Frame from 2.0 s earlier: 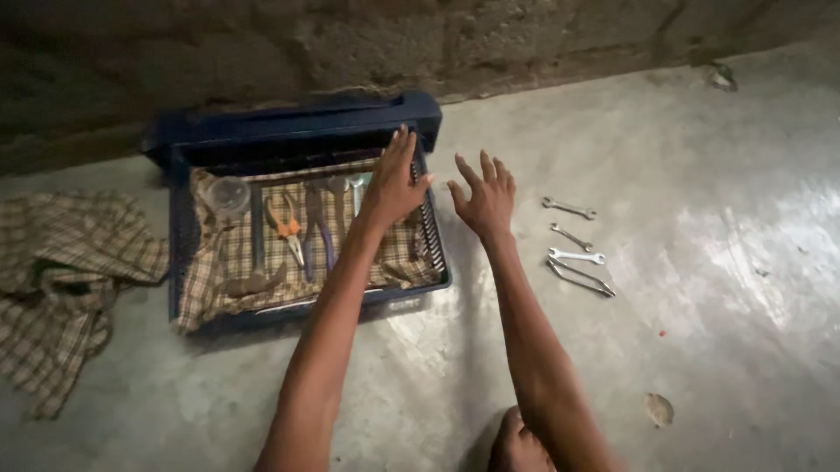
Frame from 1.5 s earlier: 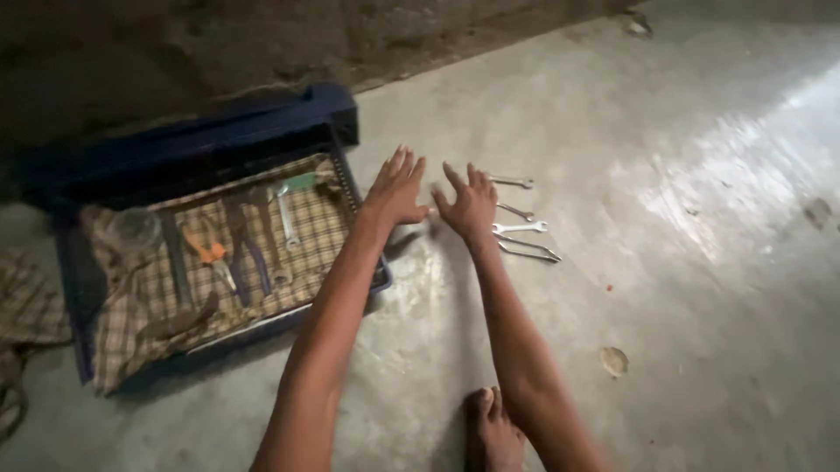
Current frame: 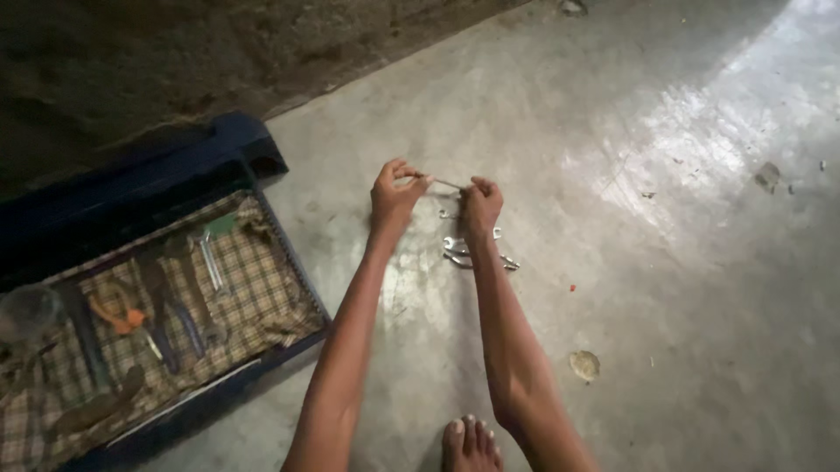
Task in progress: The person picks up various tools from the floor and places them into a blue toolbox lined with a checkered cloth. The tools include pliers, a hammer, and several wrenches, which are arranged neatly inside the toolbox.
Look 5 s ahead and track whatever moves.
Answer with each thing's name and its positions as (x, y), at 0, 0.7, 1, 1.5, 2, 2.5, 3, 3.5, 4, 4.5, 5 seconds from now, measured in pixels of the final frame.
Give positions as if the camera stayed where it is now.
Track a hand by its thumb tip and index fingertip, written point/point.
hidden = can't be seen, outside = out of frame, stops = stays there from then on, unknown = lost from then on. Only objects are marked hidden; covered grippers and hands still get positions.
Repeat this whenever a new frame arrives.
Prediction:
dull grey open-ended wrench: (446, 184) (385, 159) (341, 155) (212, 186) (198, 251) (213, 253) (213, 257) (222, 254) (220, 255) (224, 254) (228, 255)
left hand: (427, 182)/(405, 163) (363, 174)/(357, 168) (325, 188)/(317, 187) (210, 235)/(194, 224) (173, 295)/(177, 283) (189, 309)/(187, 292) (182, 315)/(183, 300) (175, 323)/(164, 300) stops
right hand: (470, 184)/(474, 175) (407, 155)/(406, 152) (343, 155)/(341, 151) (201, 217)/(193, 186) (192, 277)/(185, 258) (202, 276)/(203, 261) (206, 281)/(210, 271) (211, 298)/(209, 264) (217, 292)/(210, 270) (212, 296)/(213, 279) (211, 299)/(212, 282)

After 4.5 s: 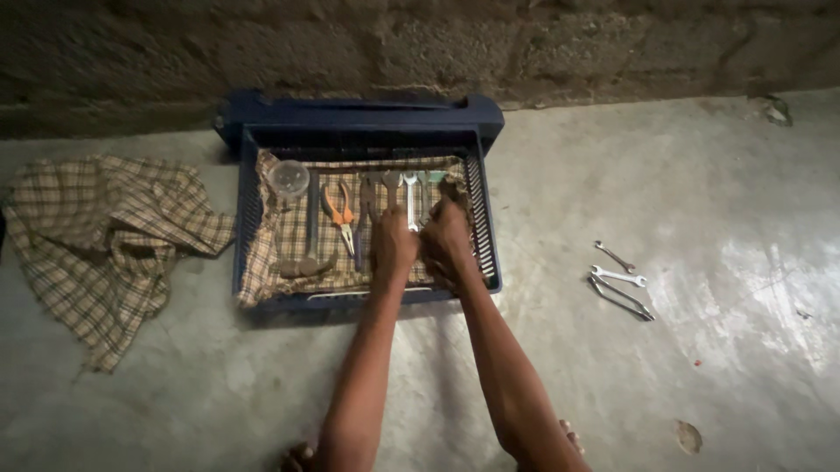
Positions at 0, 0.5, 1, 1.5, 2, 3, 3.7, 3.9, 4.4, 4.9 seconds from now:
left hand: (405, 228)/(402, 212) (406, 227)/(404, 209) (397, 226)/(394, 213) (390, 267)/(394, 221) (389, 258)/(395, 222) (391, 261)/(394, 220) (472, 191)/(470, 176) (519, 198)/(521, 189) (587, 227)/(601, 215) (603, 268)/(616, 261)
right hand: (430, 220)/(434, 209) (427, 222)/(432, 211) (431, 225)/(435, 215) (398, 256)/(399, 230) (397, 254)/(400, 236) (397, 252)/(400, 237) (500, 205)/(510, 189) (534, 223)/(545, 205) (610, 256)/(618, 242) (667, 290)/(673, 282)

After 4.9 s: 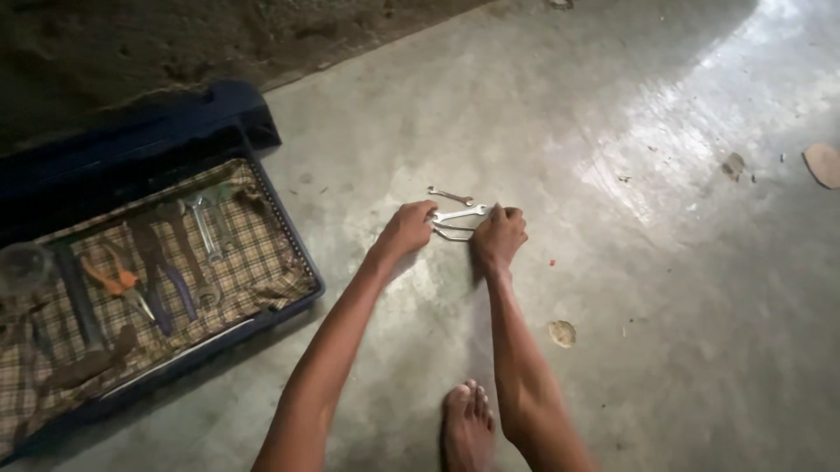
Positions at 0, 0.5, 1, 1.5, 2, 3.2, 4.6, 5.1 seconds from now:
shiny silver open-ended wrench: (458, 214) (459, 216) (456, 206) (415, 181) (332, 189) (215, 219) stops
left hand: (425, 221)/(436, 208) (440, 222)/(439, 201) (443, 225)/(437, 202) (411, 184)/(411, 188) (326, 199)/(326, 195) (211, 252)/(204, 231) (201, 278)/(208, 248) (197, 277)/(207, 251)
right hand: (489, 217)/(493, 206) (481, 214)/(490, 212) (481, 189)/(484, 189) (426, 157)/(425, 153) (315, 162)/(313, 157) (213, 244)/(215, 235) (216, 251)/(204, 241) (230, 256)/(228, 251)

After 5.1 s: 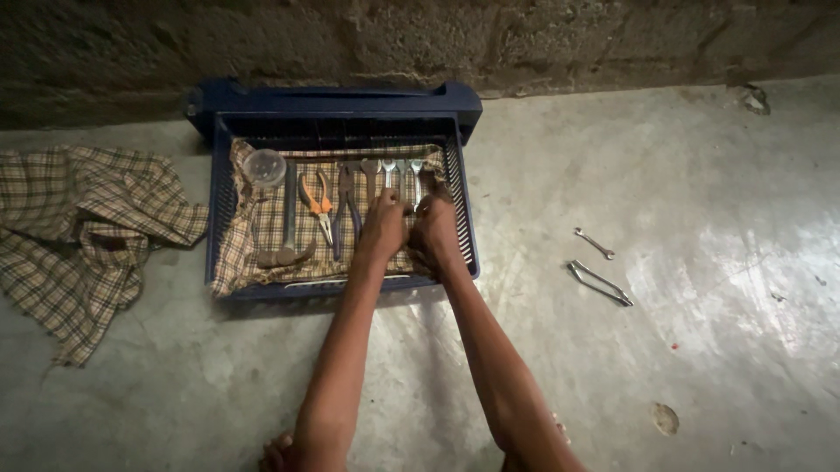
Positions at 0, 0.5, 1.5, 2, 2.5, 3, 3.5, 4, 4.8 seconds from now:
left hand: (397, 221)/(411, 204) (396, 227)/(405, 219) (400, 237)/(410, 202) (400, 233)/(408, 201) (389, 227)/(411, 207) (390, 231)/(408, 215) (379, 221)/(385, 195) (374, 222)/(377, 211) (372, 215)/(381, 197)
right hand: (424, 215)/(423, 211) (419, 212)/(418, 206) (415, 204)/(416, 202) (414, 212)/(415, 204) (431, 214)/(427, 186) (422, 210)/(426, 191) (427, 218)/(421, 207) (412, 232)/(416, 219) (458, 179)/(469, 166)

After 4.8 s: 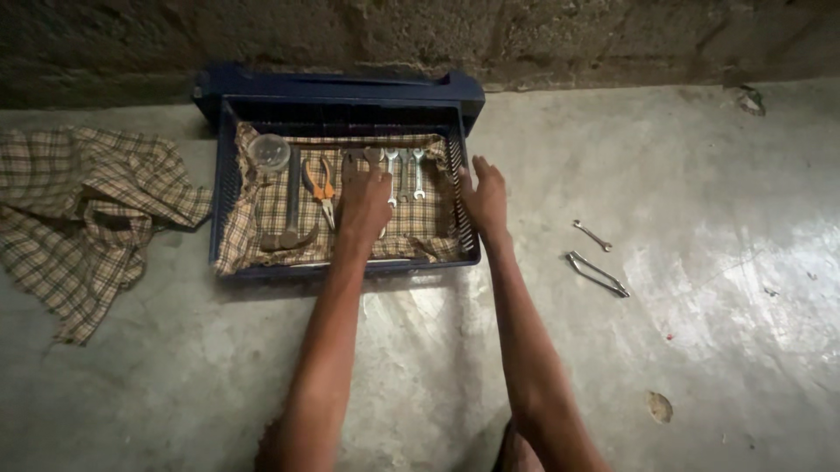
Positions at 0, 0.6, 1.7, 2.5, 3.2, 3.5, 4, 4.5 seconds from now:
small dark steel wrench: (592, 235) (592, 235) (607, 232) (595, 208) (528, 151) (460, 151) (406, 192) (404, 207)
left hand: (375, 199)/(385, 182) (502, 154)/(483, 122) (573, 240)/(582, 200) (583, 214)/(569, 188) (507, 146)/(505, 139) (440, 154)/(439, 147) (384, 203)/(389, 194) (385, 211)/(389, 209)
right hand: (463, 165)/(474, 154) (528, 200)/(540, 187) (623, 250)/(622, 243) (604, 220)/(614, 223) (538, 162)/(549, 157) (478, 150)/(486, 135) (426, 183)/(430, 168) (429, 188)/(423, 197)

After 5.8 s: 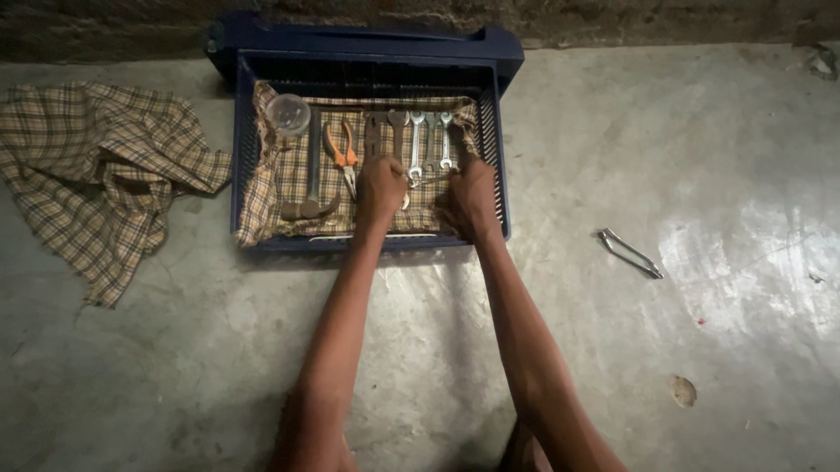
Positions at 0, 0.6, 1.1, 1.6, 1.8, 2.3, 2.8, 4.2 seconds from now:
left hand: (396, 174)/(401, 172) (396, 172)/(398, 175) (414, 196)/(404, 185) (407, 187)/(404, 175) (411, 186)/(403, 173) (414, 196)/(404, 178) (431, 209)/(413, 196) (424, 219)/(414, 189)
right hand: (460, 174)/(460, 164) (461, 172)/(460, 162) (461, 172)/(462, 165) (458, 169)/(457, 158) (449, 178)/(449, 180) (439, 222)/(440, 174) (437, 217)/(438, 193) (441, 208)/(441, 171)

